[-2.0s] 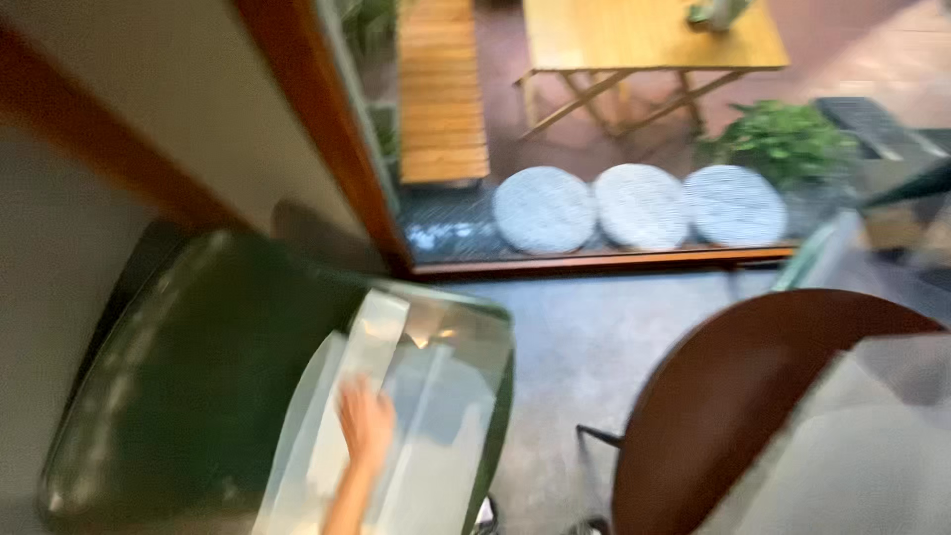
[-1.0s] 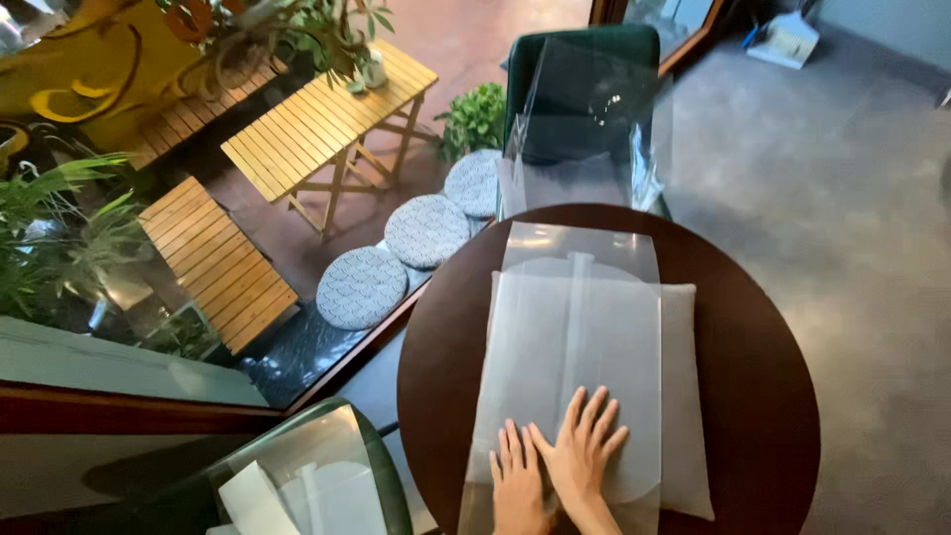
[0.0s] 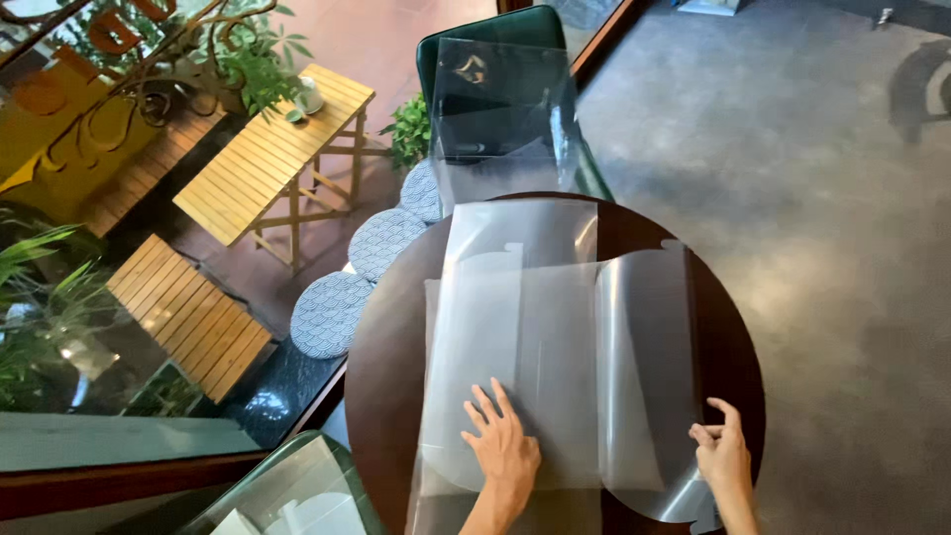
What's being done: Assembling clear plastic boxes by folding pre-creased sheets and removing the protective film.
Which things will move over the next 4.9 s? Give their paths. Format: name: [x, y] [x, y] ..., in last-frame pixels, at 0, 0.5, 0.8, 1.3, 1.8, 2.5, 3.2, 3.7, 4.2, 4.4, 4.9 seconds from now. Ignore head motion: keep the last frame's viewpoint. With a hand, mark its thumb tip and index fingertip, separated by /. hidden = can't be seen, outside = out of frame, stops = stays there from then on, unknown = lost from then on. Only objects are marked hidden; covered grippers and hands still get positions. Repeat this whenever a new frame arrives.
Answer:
left hand: [526, 441]/[491, 383] [395, 439]/[393, 405] [422, 440]/[452, 370] [530, 400]/[502, 353] [536, 408]/[504, 359] [535, 409]/[507, 357] [536, 408]/[507, 357] [536, 408]/[507, 358] [468, 389]/[467, 360] [495, 373]/[465, 338] [477, 359]/[464, 319]
right hand: [701, 426]/[712, 396] [723, 428]/[732, 404] [709, 413]/[716, 387] [606, 375]/[610, 353] [625, 388]/[633, 355] [585, 376]/[602, 345] [586, 374]/[602, 344] [587, 375]/[603, 344] [593, 365]/[609, 334] [596, 351]/[606, 316] [602, 344]/[603, 307]

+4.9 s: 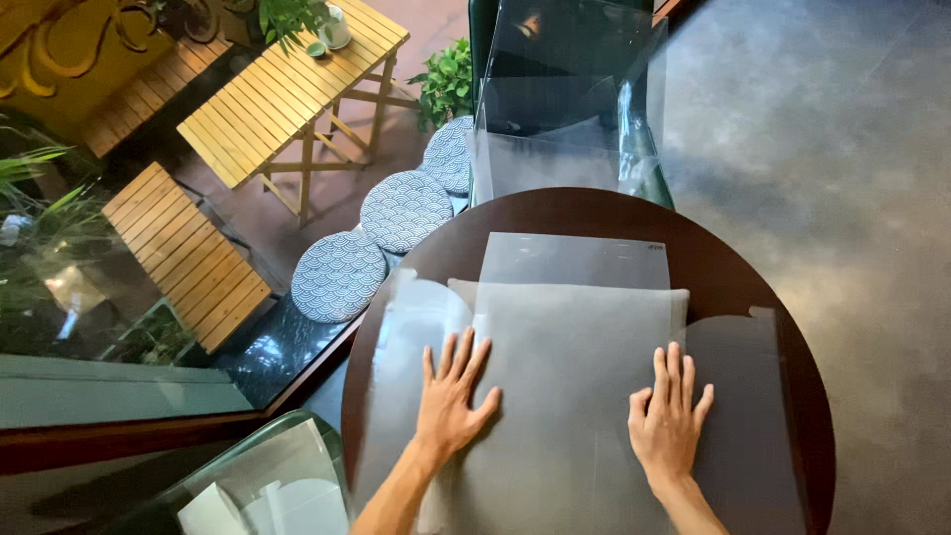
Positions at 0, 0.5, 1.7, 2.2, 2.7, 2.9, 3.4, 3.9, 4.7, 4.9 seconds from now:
clear pre-creased plastic box sheet: [572, 409] [560, 388] [556, 416] [546, 414] [570, 403] [565, 399] [564, 392] [553, 376] [557, 371] [560, 368]
left hand: [499, 391]/[490, 342] [492, 385]/[484, 336] [436, 470]/[428, 429] [399, 427]/[383, 399] [402, 423]/[393, 391] [400, 416]/[395, 384] [400, 414]/[395, 379] [424, 405]/[408, 374] [561, 417]/[548, 365] [560, 417]/[548, 364]
right hand: [650, 394]/[659, 352] [633, 382]/[660, 341] [665, 505]/[668, 461] unknown

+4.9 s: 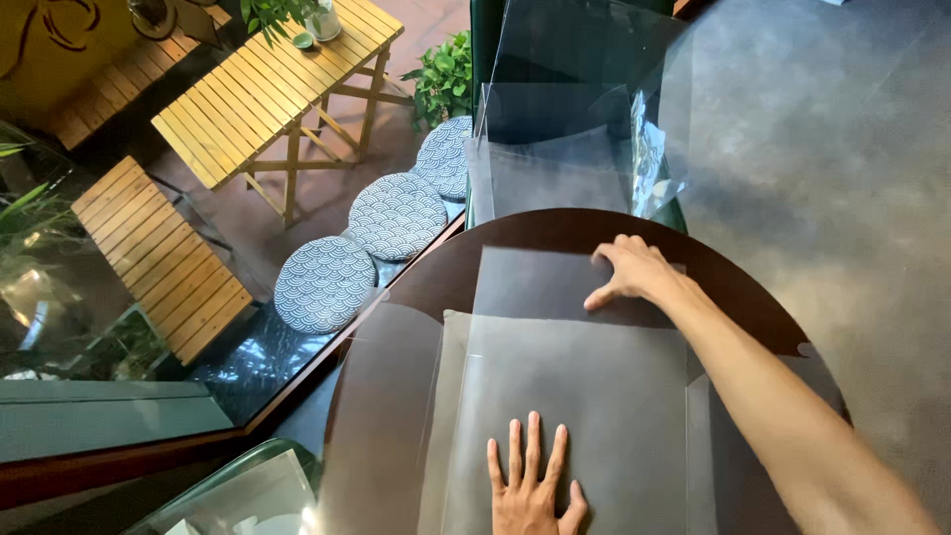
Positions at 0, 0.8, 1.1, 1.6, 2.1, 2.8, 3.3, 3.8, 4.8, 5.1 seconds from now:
clear pre-creased plastic box sheet: [572, 424] [581, 478] [579, 482] [578, 473] [575, 479] [595, 524] [564, 490] [589, 528] [564, 510] [559, 501]
left hand: [574, 484]/[562, 426] [543, 497]/[552, 499] [578, 415]/[575, 368] [572, 421]/[571, 375] [551, 413]/[555, 369] [536, 469]/[511, 412] outside outside outside outside
right hand: [583, 311]/[592, 263] [582, 479]/[590, 485] [578, 468]/[576, 431] [601, 419]/[623, 373] [640, 421]/[667, 377] [749, 511]/[767, 465] outside outside outside outside

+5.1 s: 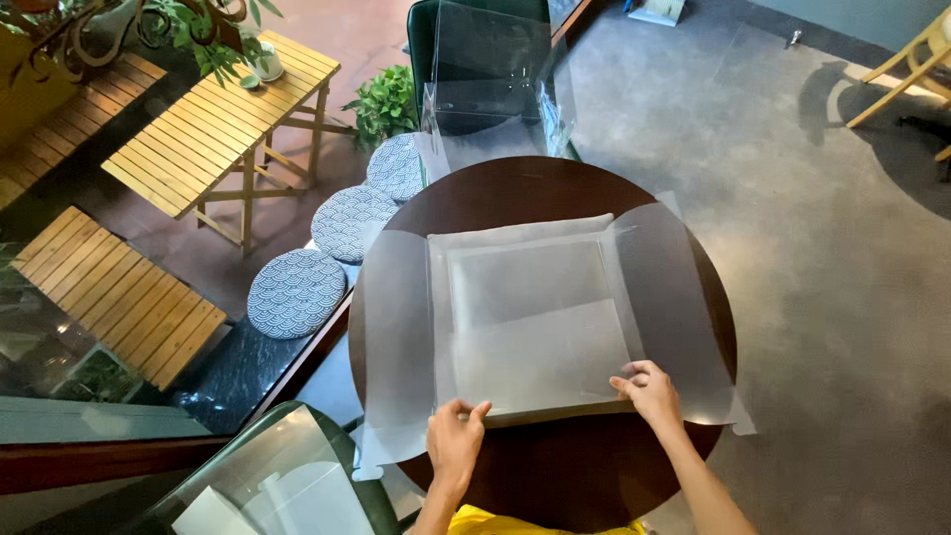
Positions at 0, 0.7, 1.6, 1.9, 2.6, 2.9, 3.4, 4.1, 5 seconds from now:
left hand: [488, 399]/[477, 417] [483, 394]/[478, 404] [537, 409]/[548, 367] [546, 403]/[562, 365] [539, 391]/[558, 360] [540, 390]/[558, 359] [549, 337]/[544, 301] [506, 335]/[499, 296] [503, 332]/[496, 298]
right hand: [609, 379]/[621, 376] [579, 388]/[560, 357] [553, 385]/[563, 349] [552, 386]/[561, 350] [567, 341]/[567, 320] [566, 339]/[566, 307] [571, 338]/[572, 301] [530, 354]/[535, 317] [691, 359]/[720, 354]

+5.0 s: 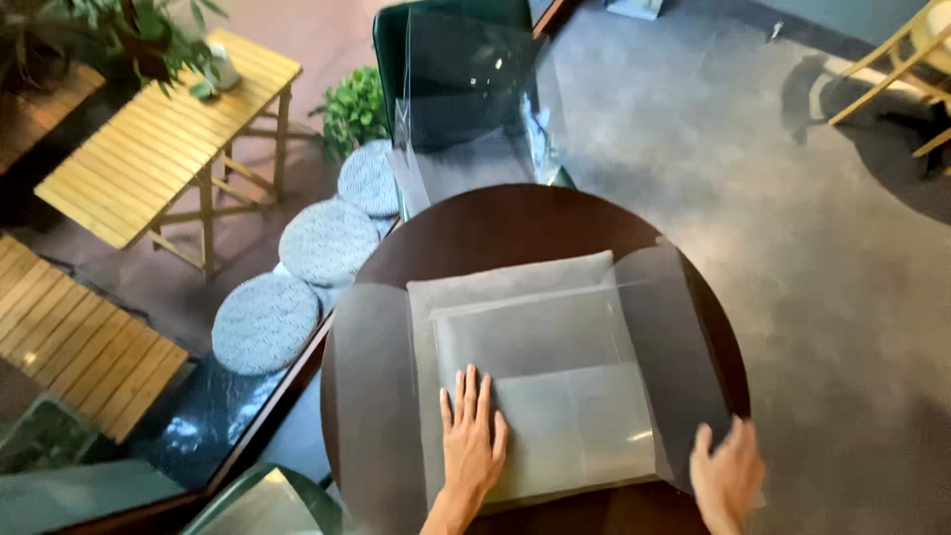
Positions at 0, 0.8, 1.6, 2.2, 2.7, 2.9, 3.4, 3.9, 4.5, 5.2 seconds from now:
clear pre-creased plastic box sheet: [535, 389] [533, 407] [492, 424] [500, 407] [508, 386] [493, 393] [476, 399] [476, 400] [479, 393] [485, 400]
left hand: [496, 413]/[486, 374] outside/[528, 498] [571, 499]/[595, 452] [538, 471]/[600, 456] [672, 506]/[595, 441] [627, 531]/[591, 438] [600, 534]/[587, 474] [590, 483]/[587, 486] [604, 472]/[586, 484] [615, 483]/[596, 483]
right hand: [703, 424]/[733, 414] [674, 488]/[660, 475] [694, 470]/[712, 454] [714, 459]/[688, 425] [690, 445]/[664, 412] [697, 444]/[660, 423] [656, 503]/[647, 503] [656, 497]/[653, 476] [654, 468]/[655, 472] [647, 456]/[650, 451]

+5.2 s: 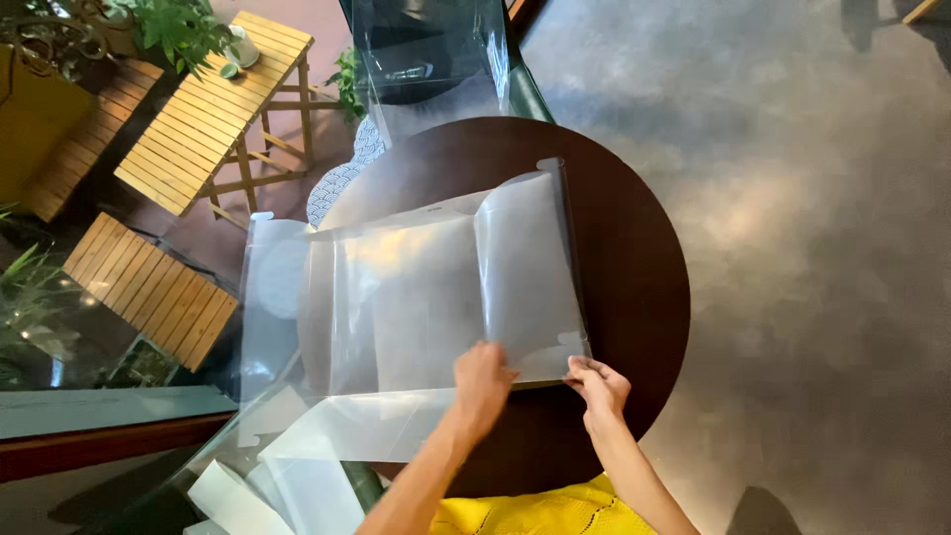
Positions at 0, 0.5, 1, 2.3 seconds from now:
clear pre-creased plastic box sheet: [412, 309] [407, 310] [408, 315] [406, 329]
left hand: [523, 379]/[504, 379] [518, 376]/[528, 377] [516, 379]/[517, 391] [452, 399]/[464, 395]
right hand: [570, 362]/[575, 359] [569, 370]/[577, 368] [554, 381]/[556, 380] [577, 363]/[585, 353]

